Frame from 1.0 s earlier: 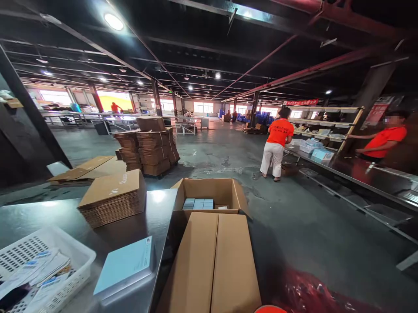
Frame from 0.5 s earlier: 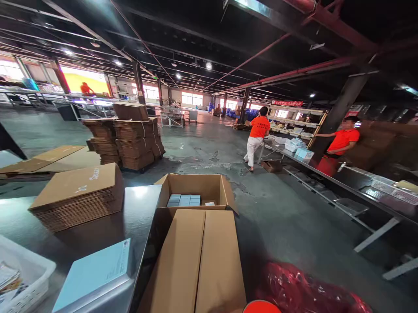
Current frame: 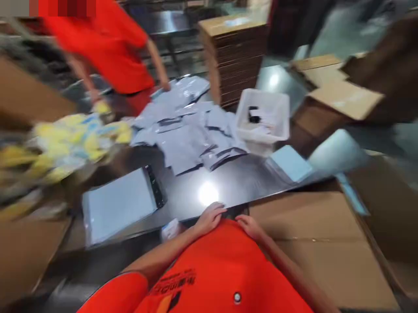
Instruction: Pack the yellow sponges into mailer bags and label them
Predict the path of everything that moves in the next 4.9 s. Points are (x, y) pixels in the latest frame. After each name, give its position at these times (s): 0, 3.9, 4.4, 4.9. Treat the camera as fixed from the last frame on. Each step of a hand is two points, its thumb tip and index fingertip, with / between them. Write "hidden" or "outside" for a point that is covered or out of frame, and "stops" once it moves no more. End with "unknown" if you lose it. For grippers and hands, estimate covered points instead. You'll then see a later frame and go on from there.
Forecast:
yellow sponge in translucent wrapper: hidden hidden (96, 169) (126, 174)
left hand: (221, 216)/(226, 213) (47, 186)/(40, 179) (95, 170)/(95, 168) (122, 175)/(134, 177)
right hand: (235, 222)/(232, 225) (152, 182)/(160, 180) (145, 177)/(154, 180) (127, 188)/(140, 197)

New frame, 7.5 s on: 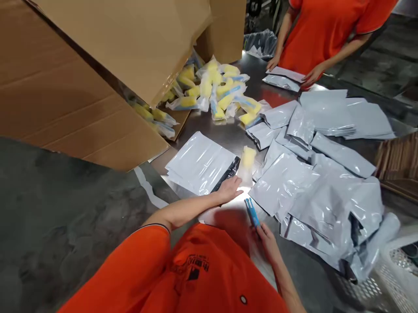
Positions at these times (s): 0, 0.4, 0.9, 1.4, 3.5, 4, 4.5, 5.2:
yellow sponge in translucent wrapper: (248, 161) (246, 163) (248, 162) (247, 170) (235, 184) hidden hidden hidden
blue plastic handle: (252, 213) (245, 207) (255, 202) hidden hidden hidden hidden hidden
gray mailer bag with black flap: (202, 163) (202, 163) (202, 163) (202, 163) (201, 163) (203, 171) (208, 181) (207, 188)
left hand: (240, 191)/(240, 187) (240, 182)/(239, 186) (241, 178)/(242, 182) (244, 192)/(245, 197) (215, 180)/(217, 181) (220, 188)/(221, 190) (189, 194)/(201, 182) (193, 200)/(201, 193)
right hand: (256, 224)/(252, 227) (245, 218)/(243, 218) (253, 214)/(250, 209) unknown

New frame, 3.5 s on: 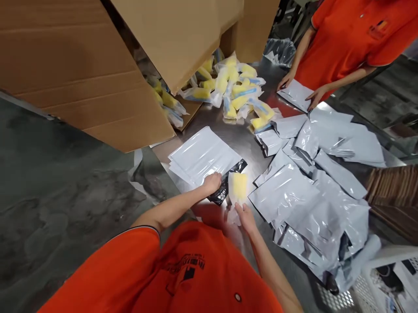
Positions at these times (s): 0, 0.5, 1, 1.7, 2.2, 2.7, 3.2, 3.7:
gray mailer bag with black flap: (208, 160) (211, 169) (212, 179) (210, 186) (206, 190) (204, 190) (199, 187) (202, 189)
left hand: (218, 179)/(220, 180) (225, 189)/(225, 191) (190, 189)/(204, 179) (195, 196)/(203, 191) (191, 186)/(189, 191) (211, 196)/(212, 184) (198, 175)/(201, 179) (199, 174)/(199, 176)

